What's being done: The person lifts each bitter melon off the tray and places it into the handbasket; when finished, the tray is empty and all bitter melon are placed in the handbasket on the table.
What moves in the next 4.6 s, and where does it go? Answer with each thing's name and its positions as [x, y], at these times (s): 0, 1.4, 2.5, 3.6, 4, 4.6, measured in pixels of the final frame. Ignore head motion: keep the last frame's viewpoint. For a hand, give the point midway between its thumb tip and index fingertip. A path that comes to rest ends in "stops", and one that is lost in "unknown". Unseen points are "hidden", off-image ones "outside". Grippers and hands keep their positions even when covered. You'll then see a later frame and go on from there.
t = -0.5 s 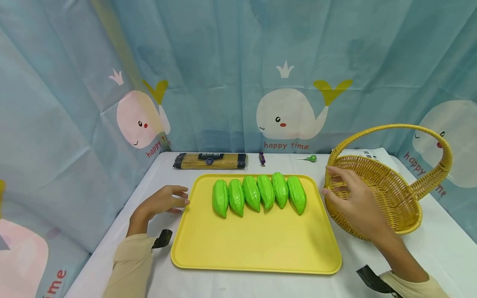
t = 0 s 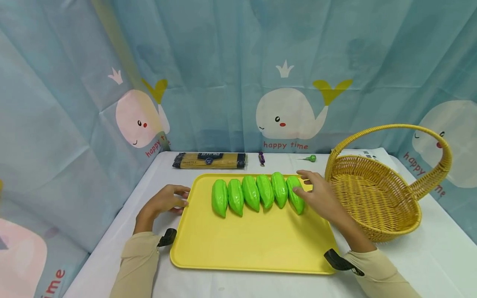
green bitter melon: [295, 195] [298, 197] [346, 202] [359, 177] [351, 179] [342, 184]
right hand: [292, 180] [291, 185] [340, 185] [357, 164] [350, 167] [340, 173]

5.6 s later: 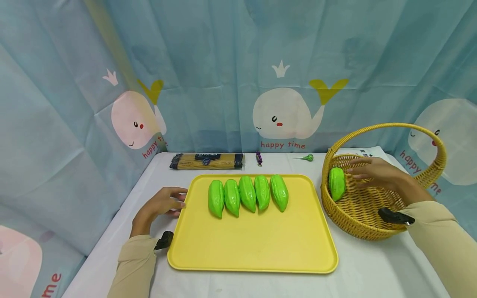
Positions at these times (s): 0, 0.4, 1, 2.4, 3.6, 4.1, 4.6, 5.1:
green bitter melon: [279, 192] [279, 192] [279, 192] [278, 192] [281, 198] [283, 203] [283, 202] [301, 203]
right hand: [346, 166] [353, 162] [338, 175] [277, 188] [275, 188] [275, 190] [277, 187] [296, 188]

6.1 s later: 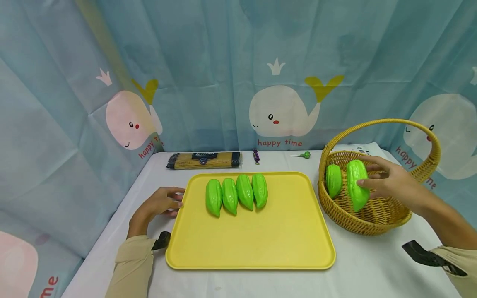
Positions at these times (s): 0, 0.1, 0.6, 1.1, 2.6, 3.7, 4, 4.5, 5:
green bitter melon: [358, 185] [360, 182] [361, 176] [356, 175] [351, 182] stops
right hand: [355, 168] [358, 166] [358, 162] [354, 162] [351, 169] [335, 175] [317, 179] [290, 182] [271, 184]

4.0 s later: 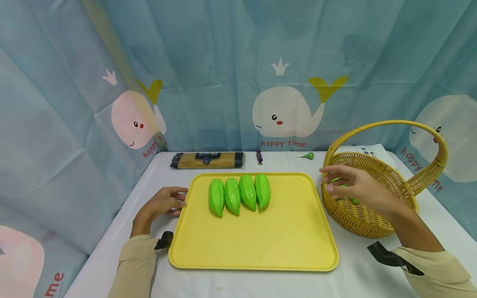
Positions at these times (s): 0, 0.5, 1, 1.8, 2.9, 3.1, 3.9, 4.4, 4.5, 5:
green bitter melon: [262, 191] [262, 191] [262, 191] [262, 191] [264, 195] [268, 194] [289, 186] [320, 184] [328, 182] [363, 176]
right hand: [321, 180] [293, 183] [274, 185] [258, 183] [260, 182] [263, 181] [283, 171] [315, 167] [323, 166] [361, 159]

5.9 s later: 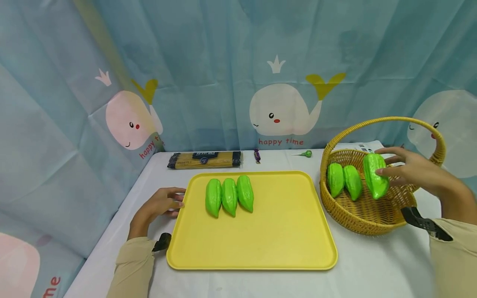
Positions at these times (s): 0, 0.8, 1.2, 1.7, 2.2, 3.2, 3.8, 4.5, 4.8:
right hand: [374, 160] [370, 165] [368, 167] [371, 166] [370, 160] [318, 181] [283, 189] [252, 193] [245, 189]

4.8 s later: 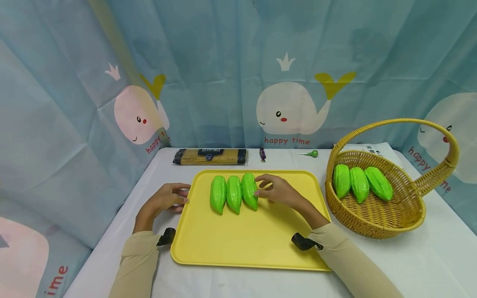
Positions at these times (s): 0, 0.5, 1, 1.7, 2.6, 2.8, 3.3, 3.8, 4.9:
green bitter melon: [250, 191] [249, 192] [252, 195] [269, 197] [326, 191] [340, 191] [361, 186] [360, 188] [352, 199]
right hand: [250, 187] [243, 186] [244, 188] [261, 184] [319, 176] [335, 175] [356, 169] [355, 174] [349, 188]

